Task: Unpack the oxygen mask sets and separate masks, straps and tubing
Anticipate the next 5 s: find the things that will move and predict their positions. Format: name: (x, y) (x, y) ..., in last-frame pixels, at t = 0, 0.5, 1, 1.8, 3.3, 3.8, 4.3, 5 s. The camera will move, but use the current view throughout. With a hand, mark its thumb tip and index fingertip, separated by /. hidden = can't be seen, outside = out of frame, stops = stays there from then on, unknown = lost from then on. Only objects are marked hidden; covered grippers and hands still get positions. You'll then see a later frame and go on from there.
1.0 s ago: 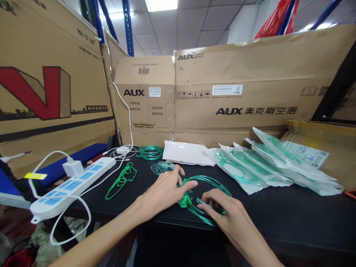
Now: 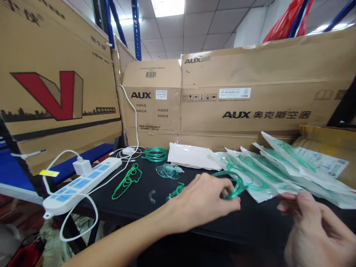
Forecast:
coiled green oxygen tubing: (227, 185) (174, 139) (158, 150) stops
clear oxygen mask: (175, 196) (175, 196) (175, 196) (199, 194) (235, 188) (213, 188) (215, 192) (216, 189)
green elastic strap: (178, 190) (178, 190) (178, 190) (196, 195) (199, 182) (200, 194) (190, 200) (187, 199)
left hand: (239, 200)/(229, 204) (174, 125)/(171, 132) (163, 155)/(160, 154) (195, 182)/(204, 184) (192, 184)/(188, 189) (205, 195)/(206, 196) (196, 188)/(197, 186) (197, 185)/(196, 187)

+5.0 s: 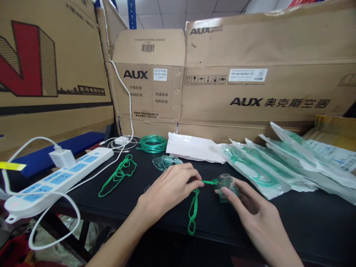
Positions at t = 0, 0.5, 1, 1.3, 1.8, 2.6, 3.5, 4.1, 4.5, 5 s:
clear oxygen mask: (226, 187) (229, 187) (235, 185) (234, 185) (230, 186) (224, 188) (210, 188) (211, 190) (212, 193) (219, 192)
green elastic strap: (195, 202) (192, 201) (192, 199) (196, 204) (212, 188) (122, 172) stops
small metal nose clip: hidden hidden hidden hidden hidden hidden (204, 183) (206, 185) (207, 189) (217, 186)
left hand: (204, 182)/(201, 183) (206, 184)/(206, 189) (184, 179)/(195, 181) (190, 199)/(200, 198) (203, 186)/(196, 185) (194, 169)/(189, 174) (205, 185)/(209, 192) (208, 190)/(213, 182) (210, 191)/(211, 186) (219, 187)/(214, 186)
right hand: (225, 188)/(225, 179) (227, 186)/(227, 180) (232, 184)/(234, 181) (230, 185)/(231, 180) unknown

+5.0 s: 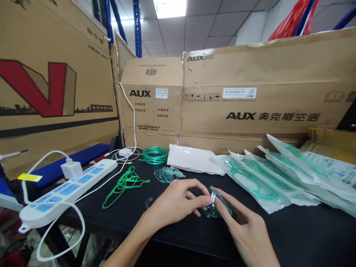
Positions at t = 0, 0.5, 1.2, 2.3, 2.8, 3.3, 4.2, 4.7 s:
clear oxygen mask: (215, 204) (212, 204) (213, 206) (211, 200) (207, 205) (206, 204) (203, 186) (180, 174)
small metal nose clip: (213, 198) (210, 195) (213, 196) (200, 193) (197, 186) (178, 194) (150, 204) (150, 204)
left hand: (213, 199)/(210, 197) (211, 197)/(211, 201) (215, 199)/(215, 203) (204, 201)/(206, 187) (199, 192)/(205, 181) (162, 210)/(158, 209) (168, 175)/(171, 169) (171, 174)/(174, 168)
right hand: (214, 199)/(211, 190) (212, 200)/(207, 190) (214, 202)/(209, 193) (210, 204)/(209, 191) (206, 205)/(203, 193) (206, 204)/(203, 192) (200, 187)/(201, 179) (180, 176)/(177, 168)

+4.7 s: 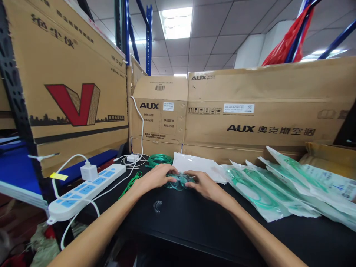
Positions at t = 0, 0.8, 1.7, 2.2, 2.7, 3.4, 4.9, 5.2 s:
white and clear plastic pouch: (293, 168) (293, 168) (286, 163) (236, 157) (169, 150) (168, 151) (194, 172) (193, 174)
coiled green oxygen tubing: hidden hidden hidden hidden hidden (172, 151) (195, 170) (196, 171)
clear oxygen mask with green strap: hidden hidden hidden hidden hidden (161, 146) (182, 159) (183, 160)
left hand: (177, 180)/(178, 174) (175, 179)/(179, 175) (203, 193)/(206, 190) (200, 187)/(199, 178) (185, 161)/(184, 152) (162, 150)/(162, 146) (183, 163)/(181, 164) (170, 154)/(172, 161)
right hand: (185, 182)/(182, 175) (181, 186)/(179, 177) (283, 159)/(285, 155) unknown

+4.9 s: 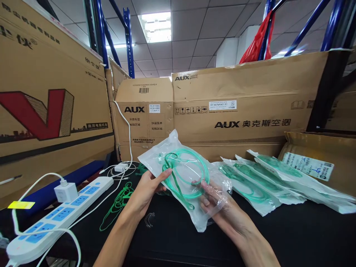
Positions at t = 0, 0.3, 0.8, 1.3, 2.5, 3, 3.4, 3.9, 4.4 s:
white and clear plastic pouch: (184, 178) (183, 180) (185, 178) (166, 159) (189, 168) (194, 169) stops
coiled green oxygen tubing: (185, 174) (187, 175) (208, 190) (244, 204) (245, 202) (245, 202) (242, 206) (240, 221) (235, 230)
clear oxygen mask with green strap: (171, 164) (172, 165) (186, 180) (217, 196) (217, 196) (216, 197) (212, 198) (212, 205) (215, 226)
left hand: (172, 168)/(171, 169) (158, 159)/(162, 166) (153, 159)/(157, 164) (147, 156)/(147, 151) (189, 173)/(186, 167) (209, 178)/(197, 163) (206, 168)/(196, 161) (217, 187)/(210, 193) (226, 216)/(217, 220)
right hand: (202, 180)/(199, 181) (205, 177)/(200, 175) (231, 188)/(228, 191) (258, 202)/(259, 205) (259, 201)/(258, 208) (259, 200)/(257, 209) (256, 203)/(252, 207) (256, 204)/(258, 206) (224, 215)/(219, 217)

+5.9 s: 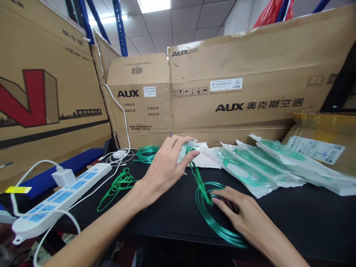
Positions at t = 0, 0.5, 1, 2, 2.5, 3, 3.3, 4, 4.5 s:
coiled green oxygen tubing: (224, 214) (230, 216) (235, 221) (243, 213) (237, 203) (203, 142) (174, 132) (146, 149) (146, 149)
clear oxygen mask with green strap: (187, 152) (195, 195) (191, 195) stops
left hand: (197, 152)/(196, 141) (214, 206)/(203, 190) (223, 197)/(218, 190) (246, 207)/(238, 194) (252, 187)/(230, 183) (192, 128)/(188, 136) (163, 124)/(164, 130) (143, 147)/(138, 151) (168, 158)/(167, 158)
right hand: (215, 197)/(208, 197) (236, 197)/(232, 192) (244, 198)/(233, 192) (250, 192)/(242, 187) unknown

